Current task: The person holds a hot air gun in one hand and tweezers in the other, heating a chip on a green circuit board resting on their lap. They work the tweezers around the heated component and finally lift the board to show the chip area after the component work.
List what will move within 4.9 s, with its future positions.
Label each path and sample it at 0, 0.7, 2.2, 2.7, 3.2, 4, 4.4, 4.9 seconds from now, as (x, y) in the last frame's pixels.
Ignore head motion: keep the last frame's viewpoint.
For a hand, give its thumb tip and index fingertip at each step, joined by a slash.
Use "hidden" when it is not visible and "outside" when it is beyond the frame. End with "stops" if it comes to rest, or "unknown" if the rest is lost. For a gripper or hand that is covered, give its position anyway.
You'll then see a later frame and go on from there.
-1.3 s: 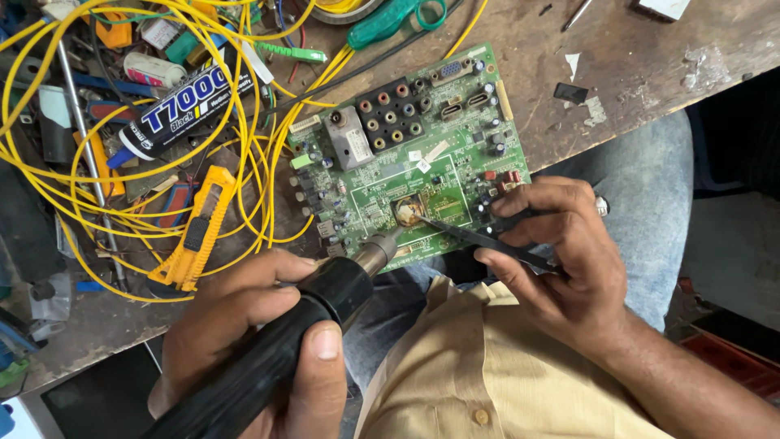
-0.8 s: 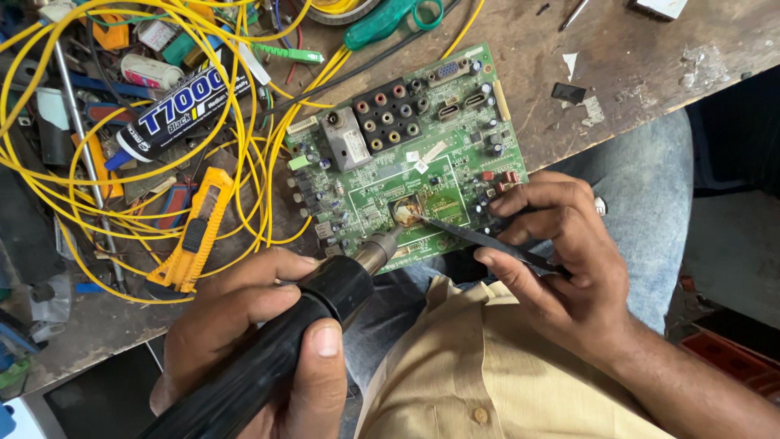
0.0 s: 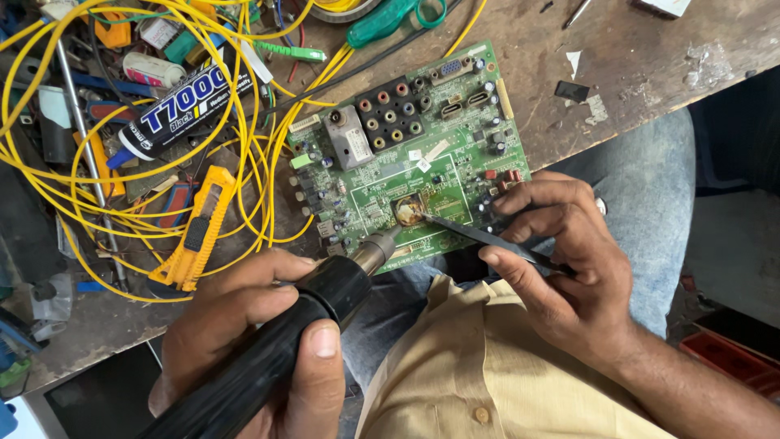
black hot air gun: (288, 333) (284, 338) (311, 312) (310, 311) (307, 311) (282, 313) (224, 263) (206, 262)
dark metal tweezers: (500, 245) (505, 246) (520, 250) (520, 268) (518, 270) (544, 224) (508, 286) (571, 227)
green circuit board: (409, 160) (410, 159) (422, 157) (422, 158) (422, 158) (417, 168) (410, 181) (407, 185)
left hand: (329, 318)/(269, 292) (319, 326)/(256, 294) (350, 306)/(292, 274) (351, 307)/(288, 276) (345, 308)/(284, 275) (275, 350)/(243, 297) (233, 285)/(218, 234) (207, 274)/(194, 226)
right hand: (486, 255)/(511, 240) (490, 257)/(526, 237) (508, 256)/(542, 244) (507, 273)/(545, 263) (504, 275)/(546, 269) (561, 241)/(580, 232) (512, 299)/(517, 284) (573, 244)/(592, 230)

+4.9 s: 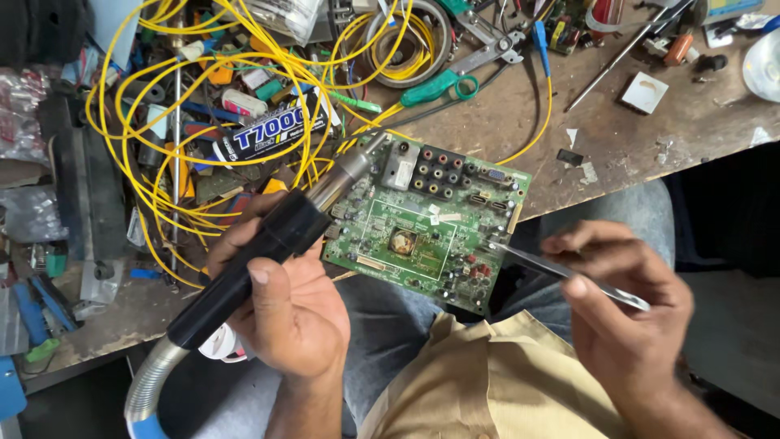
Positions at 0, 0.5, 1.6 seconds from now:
black hot air gun: (256, 260) (234, 291) (280, 324)
dark metal tweezers: (567, 273) (565, 251) hidden
green circuit board: (427, 222) (427, 222) (473, 230)
left hand: (258, 269)/(250, 229) (230, 311)/(225, 262) (289, 369)/(235, 321)
right hand: (568, 288)/(585, 277) (533, 250)/(521, 260) (489, 310)/(473, 315)

